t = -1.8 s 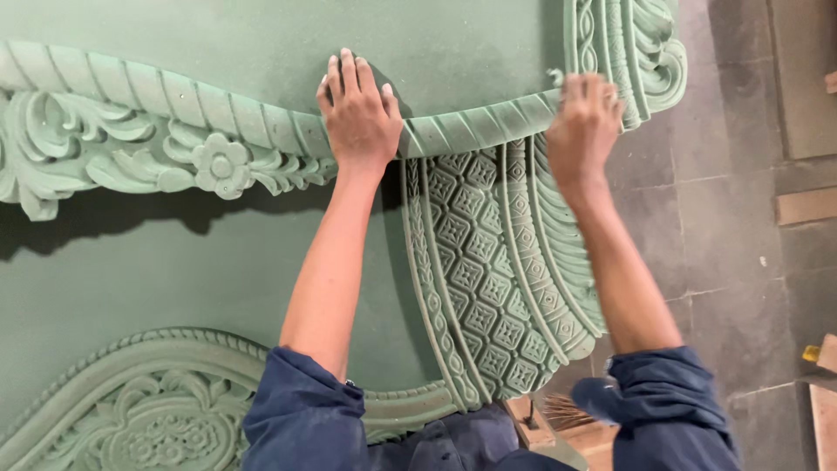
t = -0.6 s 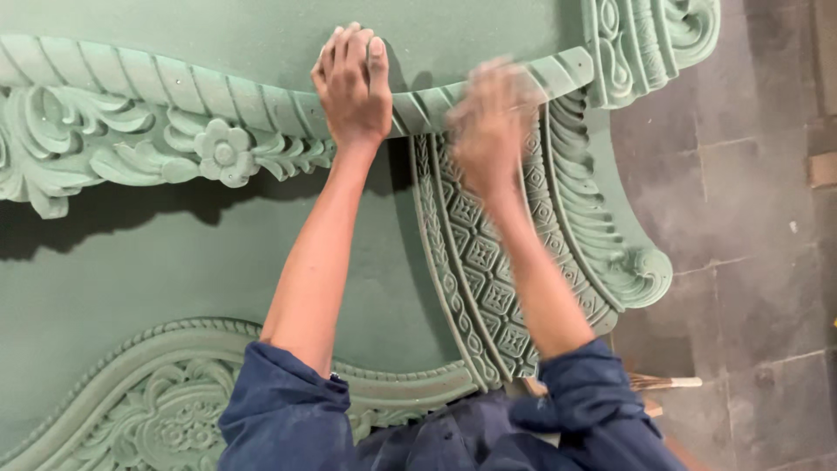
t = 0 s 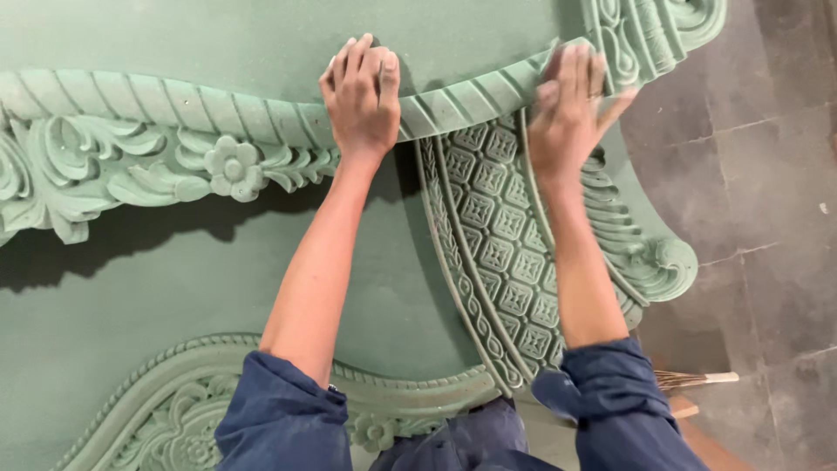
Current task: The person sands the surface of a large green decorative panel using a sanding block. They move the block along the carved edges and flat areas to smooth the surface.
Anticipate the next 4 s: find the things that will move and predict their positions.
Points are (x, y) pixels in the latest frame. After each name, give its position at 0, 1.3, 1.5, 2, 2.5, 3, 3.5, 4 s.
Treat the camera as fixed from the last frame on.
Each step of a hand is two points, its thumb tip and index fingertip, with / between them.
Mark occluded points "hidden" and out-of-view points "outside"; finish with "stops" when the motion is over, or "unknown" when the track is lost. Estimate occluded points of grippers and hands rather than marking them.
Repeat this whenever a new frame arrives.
small reddish-brown sandpaper block: (555, 62) (498, 68) (489, 69) (484, 98) (499, 102) (506, 93) (463, 98) (441, 98)
left hand: (391, 54)/(387, 49) (383, 102)/(373, 57) (366, 104)/(356, 57) (329, 65)/(316, 40) (318, 62)/(296, 27) (318, 59)/(300, 28) (318, 57)/(300, 28) (311, 50)/(290, 23)
right hand: (521, 94)/(534, 61) (450, 90)/(469, 46) (477, 92)/(484, 51) (447, 128)/(473, 85) (499, 82)/(508, 82) (499, 103)/(517, 83) (463, 102)/(474, 103) (432, 78)/(437, 82)

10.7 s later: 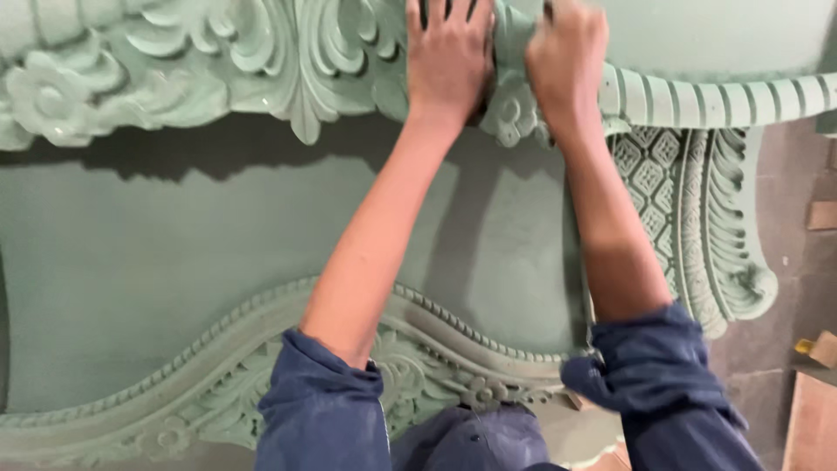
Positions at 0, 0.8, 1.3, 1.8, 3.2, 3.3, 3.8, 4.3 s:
small reddish-brown sandpaper block: (547, 10) (552, 45) (557, 63) (561, 25) (547, 64) (532, 41) (536, 22) (535, 21)
right hand: (546, 30)/(550, 26) (549, 43)/(553, 45) (560, 62)/(563, 63) (559, 75)/(562, 68) (539, 83)/(550, 86) (537, 55)/(543, 54) (533, 38)/(535, 30) (533, 17)/(536, 20)

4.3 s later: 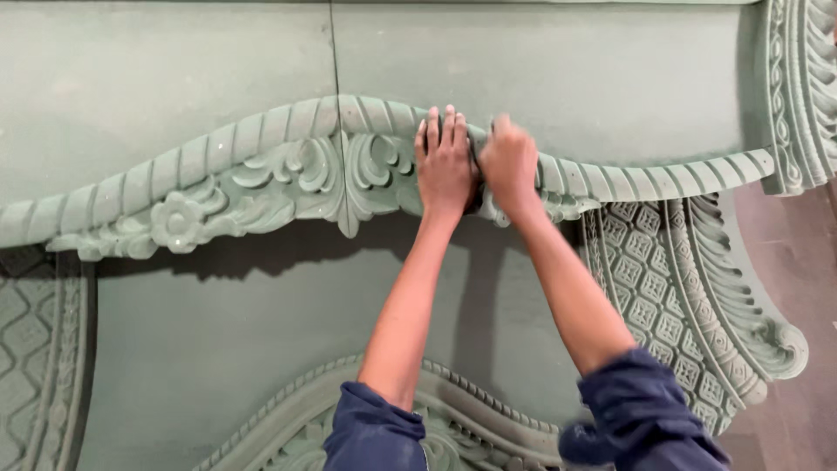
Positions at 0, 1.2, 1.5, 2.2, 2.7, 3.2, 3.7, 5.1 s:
small reddish-brown sandpaper block: (493, 128) (529, 154) (492, 106) (511, 112) (532, 175) (523, 119) (507, 146) (491, 111)
left hand: (465, 136)/(456, 109) (461, 139)/(454, 111) (461, 139)/(454, 110) (462, 136)/(453, 108) (469, 136)/(459, 109) (465, 138)/(460, 111) (442, 132)/(436, 115) (428, 139)/(427, 110)
right hand: (491, 126)/(493, 127) (515, 156)/(528, 161) (484, 119)/(493, 118) (508, 130)/(517, 131) (523, 168)/(531, 169) (520, 125)/(528, 128) (510, 145)/(518, 143) (492, 126)/(494, 126)

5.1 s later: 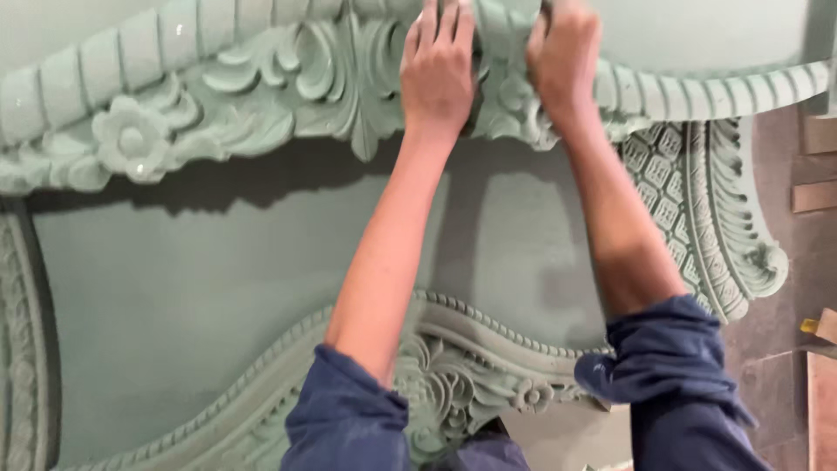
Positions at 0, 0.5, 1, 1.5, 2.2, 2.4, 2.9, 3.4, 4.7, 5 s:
small reddish-brown sandpaper block: (547, 10) (538, 35) (559, 51) (551, 51) (530, 20) (532, 13) outside outside hidden (546, 50)
left hand: (461, 48)/(463, 7) (463, 37)/outside (462, 47)/(468, 1) (464, 51)/(470, 6) (464, 41)/outside (462, 38)/outside (463, 37)/(462, 0) (462, 38)/outside (464, 35)/(466, 25) (457, 32)/(463, 8)
right hand: (545, 32)/(548, 32) (526, 26)/(536, 33) (560, 35)/(555, 36) (546, 46)/(545, 25) (529, 22)/(546, 17) (522, 21)/(544, 20) (518, 8)/outside outside (515, 13)/(529, 12) (537, 53)/(551, 53)

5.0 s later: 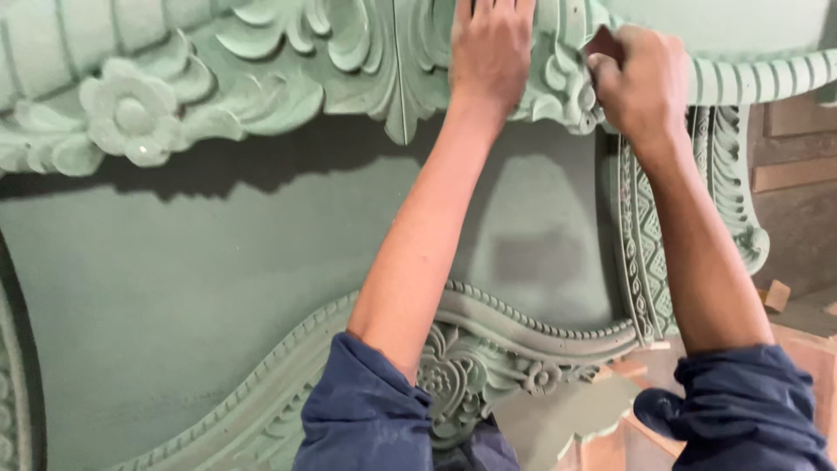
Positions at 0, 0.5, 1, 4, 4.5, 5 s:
small reddish-brown sandpaper block: (603, 48) (562, 37) hidden hidden hidden hidden
right hand: (594, 51)/(607, 52) (561, 26)/(562, 19) unknown

